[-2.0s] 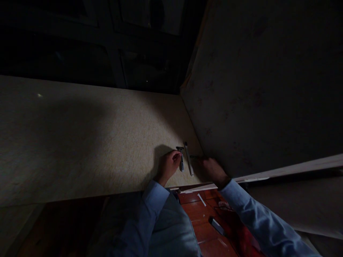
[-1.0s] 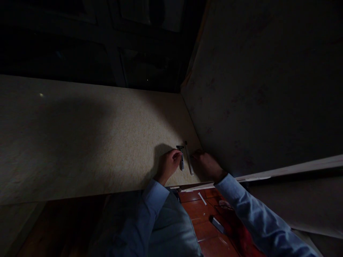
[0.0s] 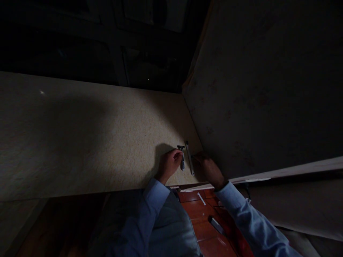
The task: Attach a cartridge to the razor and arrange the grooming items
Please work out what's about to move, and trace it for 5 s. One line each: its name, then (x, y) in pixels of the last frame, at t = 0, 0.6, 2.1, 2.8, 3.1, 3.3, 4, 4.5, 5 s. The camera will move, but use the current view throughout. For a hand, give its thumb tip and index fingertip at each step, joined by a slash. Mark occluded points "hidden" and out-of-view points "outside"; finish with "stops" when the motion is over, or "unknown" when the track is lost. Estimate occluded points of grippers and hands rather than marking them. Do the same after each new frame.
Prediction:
left hand: (182, 154)/(184, 155) (181, 155)/(183, 156) (122, 159)/(125, 158) stops
right hand: (198, 162)/(190, 159) (200, 163)/(191, 158) (143, 165)/(140, 168) (143, 166)/(139, 168) (143, 166)/(139, 168) (144, 165)/(139, 167) (158, 170)/(153, 170) (196, 161)/(193, 154) (191, 163)/(190, 156)

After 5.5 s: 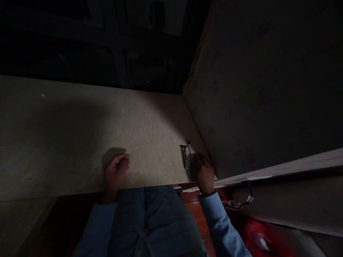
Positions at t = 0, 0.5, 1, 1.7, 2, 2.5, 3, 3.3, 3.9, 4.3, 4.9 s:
silver and black razor handle: (185, 158) (185, 158) (185, 158) (185, 158) (185, 158) (173, 165) (142, 164) (138, 161) (124, 153) (130, 156) (130, 156)
black razor cartridge head: (183, 146) (183, 146) (183, 146) (183, 146) (183, 146) (172, 148) (150, 146) (143, 145) (126, 141) (131, 145) (131, 145)
left hand: (128, 158)/(128, 157) (128, 158)/(128, 156) (128, 159)/(128, 157) (128, 158)/(128, 157) (128, 158)/(129, 157) (129, 157)/(129, 157) (136, 162)/(138, 160) (140, 163)/(139, 158) (128, 158)/(126, 154) (131, 159)/(131, 156) (132, 158)/(130, 155)
right hand: (193, 162)/(193, 155) (193, 162)/(193, 155) (195, 161)/(192, 155) (199, 159)/(195, 151) (189, 153)/(186, 149) (173, 157)/(171, 154) (145, 156)/(145, 151) (138, 156)/(139, 150) (139, 162)/(139, 156) (155, 168)/(153, 165) (200, 161)/(197, 153)

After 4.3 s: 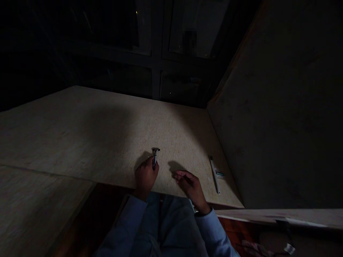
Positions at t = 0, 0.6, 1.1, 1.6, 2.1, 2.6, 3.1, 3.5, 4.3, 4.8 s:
white toothbrush with dark bristles: (214, 174) (214, 174) (217, 177) (189, 170) (160, 162) (160, 161) (163, 159) stops
teal razor cartridge in clear case: (220, 174) (221, 175) (219, 175) (191, 169) (167, 165) (170, 164) (170, 164) (169, 164) stops
left hand: (156, 163)/(155, 160) (156, 162)/(155, 159) (156, 163)/(155, 159) (156, 163)/(155, 159) (160, 166)/(160, 163) (160, 167)/(160, 166) (165, 169)/(164, 159) (163, 168)/(164, 159) (168, 171)/(167, 162) (166, 170)/(165, 160)
right hand: (178, 176)/(175, 173) (225, 180)/(221, 171) (221, 179)/(210, 167) (191, 174)/(186, 167) (165, 168)/(162, 162) (170, 168)/(167, 161) (170, 168)/(166, 162) (169, 168)/(165, 162) (169, 169)/(166, 158) (169, 169)/(165, 163)

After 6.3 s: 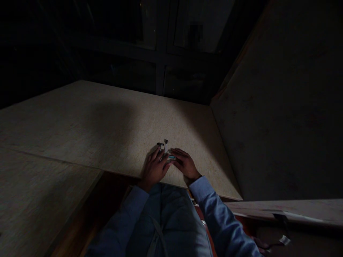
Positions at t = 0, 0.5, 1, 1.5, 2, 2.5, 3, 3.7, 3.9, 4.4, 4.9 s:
silver and black razor handle: hidden hidden hidden hidden hidden hidden (155, 154) (162, 158) (171, 163) (174, 169) (175, 170)
black razor cartridge head: (160, 144) (157, 144) (157, 144) (158, 144) (157, 144) (157, 144) (158, 144) (165, 145) (175, 152) (179, 158) (179, 161)
left hand: (170, 163)/(170, 155) (162, 158)/(164, 150) (162, 158)/(163, 150) (162, 159)/(164, 152) (162, 159)/(164, 153) (162, 159)/(164, 152) (156, 156)/(156, 150) (163, 160)/(162, 157) (171, 160)/(174, 162) (175, 163)/(177, 170) (176, 164)/(179, 173)
right hand: (171, 162)/(168, 152) (171, 161)/(169, 150) (172, 159)/(168, 155) (170, 161)/(167, 156) (169, 162)/(167, 156) (170, 162)/(167, 155) (176, 156)/(173, 150) (182, 152)/(180, 150) (187, 152)/(181, 151) (183, 166)/(178, 156) (181, 166)/(176, 157)

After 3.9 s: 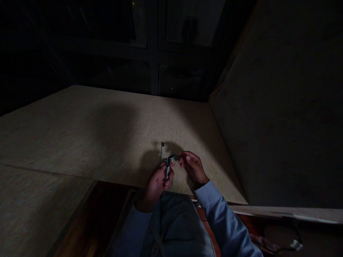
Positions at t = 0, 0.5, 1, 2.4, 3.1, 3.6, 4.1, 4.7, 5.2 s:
silver and black razor handle: (168, 170) (172, 175) (172, 176) (171, 179) (173, 178) (174, 182) (184, 166) (183, 169) (182, 170)
white toothbrush with dark bristles: (161, 156) (161, 156) (161, 156) (161, 156) (161, 156) (161, 156) (161, 156) (161, 156) (167, 164)
black razor cartridge head: (171, 157) (176, 163) (177, 166) (179, 167) (183, 162) (199, 171) (204, 167) (202, 168) (200, 169)
left hand: (167, 166)/(171, 168) (171, 169)/(175, 176) (173, 170)/(177, 180) (173, 170)/(172, 185) (174, 169)/(178, 177) (178, 169)/(179, 174) (187, 165)/(188, 168) (187, 159)/(184, 163) (163, 165)/(158, 164)
right hand: (185, 157)/(178, 155) (180, 172)/(175, 161) (179, 172)/(172, 163) (179, 175)/(175, 163) (184, 169)/(180, 159) (196, 178)/(197, 168) (201, 173)/(203, 164) (199, 173)/(201, 164) (196, 176)/(197, 166)

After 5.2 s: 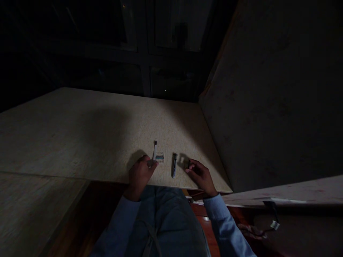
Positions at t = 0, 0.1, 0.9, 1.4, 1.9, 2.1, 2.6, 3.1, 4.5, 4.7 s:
white toothbrush with dark bristles: (154, 156) (153, 156) (149, 149) (158, 147) (161, 149) (163, 152) (160, 150) (160, 150) (154, 150) (157, 144)
black razor cartridge head: (189, 163) (188, 165) (171, 146) (169, 141) (170, 143) (171, 143) (170, 145) (170, 146) (168, 147) (167, 147)
left hand: (155, 163)/(151, 162) (151, 164)/(149, 164) (147, 149)/(152, 153) (156, 153)/(159, 148) (159, 156)/(161, 148) (160, 159)/(164, 151) (158, 156)/(160, 148) (158, 156)/(160, 149) (160, 153)/(160, 152) (163, 150)/(163, 148)
right hand: (186, 170)/(187, 161) (184, 171)/(186, 162) (170, 154)/(170, 143) (168, 147)/(168, 139) (170, 148)/(169, 139) (170, 148)/(169, 140) (170, 150)/(168, 142) (171, 152)/(169, 143) (169, 153)/(165, 145) (170, 152)/(165, 146)

